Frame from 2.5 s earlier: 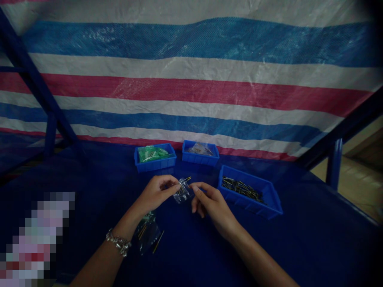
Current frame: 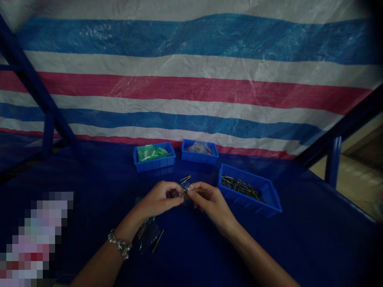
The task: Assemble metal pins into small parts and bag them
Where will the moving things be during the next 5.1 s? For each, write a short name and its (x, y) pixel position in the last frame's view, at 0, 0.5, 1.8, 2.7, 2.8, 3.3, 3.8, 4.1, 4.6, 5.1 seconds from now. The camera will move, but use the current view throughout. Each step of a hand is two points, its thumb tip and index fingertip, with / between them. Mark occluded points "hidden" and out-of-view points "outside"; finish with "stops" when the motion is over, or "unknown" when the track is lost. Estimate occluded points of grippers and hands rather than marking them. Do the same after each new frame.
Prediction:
small clear bag of metal parts: (185, 192) (186, 192) (186, 193) (188, 191) (188, 191) (186, 190) (186, 189) (195, 174) (201, 147) (201, 146)
left hand: (186, 199)/(183, 202) (185, 195)/(185, 196) (186, 195)/(184, 198) (186, 198)/(185, 200) (185, 197)/(185, 199) (182, 190)/(182, 197) (184, 188)/(183, 195) (176, 179)/(178, 178) (169, 174)/(171, 171) (170, 176)/(172, 172)
right hand: (188, 192)/(187, 193) (187, 193)/(187, 196) (189, 192)/(190, 198) (190, 190)/(190, 194) (190, 190)/(189, 194) (191, 190)/(188, 188) (192, 189)/(190, 189) (202, 175)/(200, 174) (207, 144)/(211, 138) (192, 181)/(186, 180)

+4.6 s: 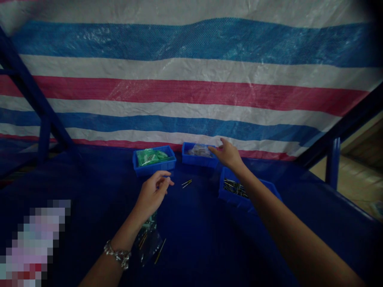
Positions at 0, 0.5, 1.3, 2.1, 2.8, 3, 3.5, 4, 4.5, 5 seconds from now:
thin dark metal pin: (187, 185) (187, 185) (187, 200) (195, 195) stops
left hand: (170, 179)/(172, 175) (172, 181)/(173, 177) (185, 204)/(188, 201) (187, 196)/(188, 197) stops
right hand: (208, 147)/(212, 141) (193, 185)/(187, 184) (196, 200)/(192, 199) (199, 198)/(196, 197) stops

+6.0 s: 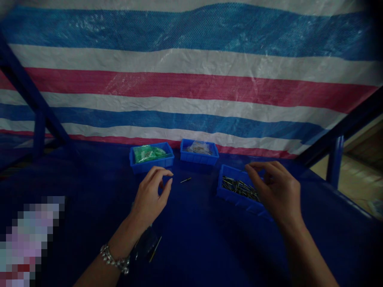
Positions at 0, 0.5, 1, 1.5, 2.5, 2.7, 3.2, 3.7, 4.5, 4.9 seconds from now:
thin dark metal pin with gold tip: (155, 250) (153, 256) (175, 222) (194, 194) (189, 191) stops
left hand: (170, 180)/(173, 176) (166, 177)/(169, 174) (166, 178)/(171, 175) (187, 202)/(192, 200) (184, 192)/(187, 193) stops
right hand: (247, 168)/(247, 167) (159, 259)/(154, 250) (170, 227)/(169, 229) (198, 186)/(195, 188) (198, 188)/(194, 187) (198, 187)/(193, 188) (199, 193)/(193, 187) (200, 193)/(195, 189) (196, 197)/(194, 190) (197, 193)/(195, 193)

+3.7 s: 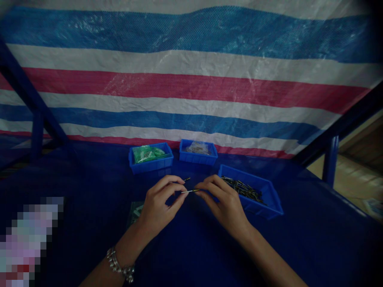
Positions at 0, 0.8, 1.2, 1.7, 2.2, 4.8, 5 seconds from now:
left hand: (185, 193)/(188, 193) (185, 193)/(187, 193) (185, 193)/(187, 194) (185, 193)/(188, 193) (185, 193)/(187, 193) (167, 180)/(172, 176) (164, 179)/(170, 175)

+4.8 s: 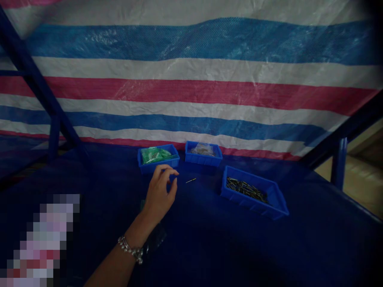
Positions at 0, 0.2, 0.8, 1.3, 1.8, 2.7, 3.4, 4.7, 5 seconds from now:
thin dark metal pin: (191, 181) (191, 181) (191, 186) (196, 189) (193, 192) (195, 190) stops
left hand: (175, 179)/(179, 175) (172, 179)/(178, 175) (178, 187)/(184, 182) (183, 191)/(189, 185) (190, 195)/(192, 194) (188, 190)/(191, 190) stops

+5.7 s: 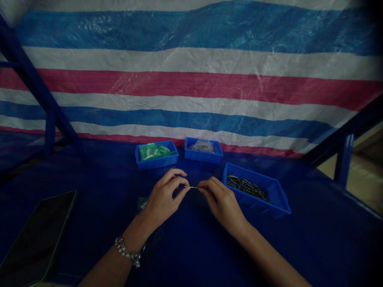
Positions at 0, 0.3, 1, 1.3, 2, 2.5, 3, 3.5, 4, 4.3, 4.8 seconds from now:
small green bag of white parts: (142, 204) (142, 204) (142, 204) (142, 204) (142, 204) (172, 200) (179, 203) (184, 196) (180, 199) (182, 199) (180, 195)
left hand: (186, 188)/(189, 188) (188, 188)/(190, 188) (107, 174)/(81, 170) (107, 175)/(81, 171) (147, 198)/(147, 194) (170, 188)/(169, 185) (175, 185)/(175, 185) (172, 183)/(178, 184) (173, 183)/(182, 189) (179, 196)/(181, 193) (178, 194)/(177, 189)

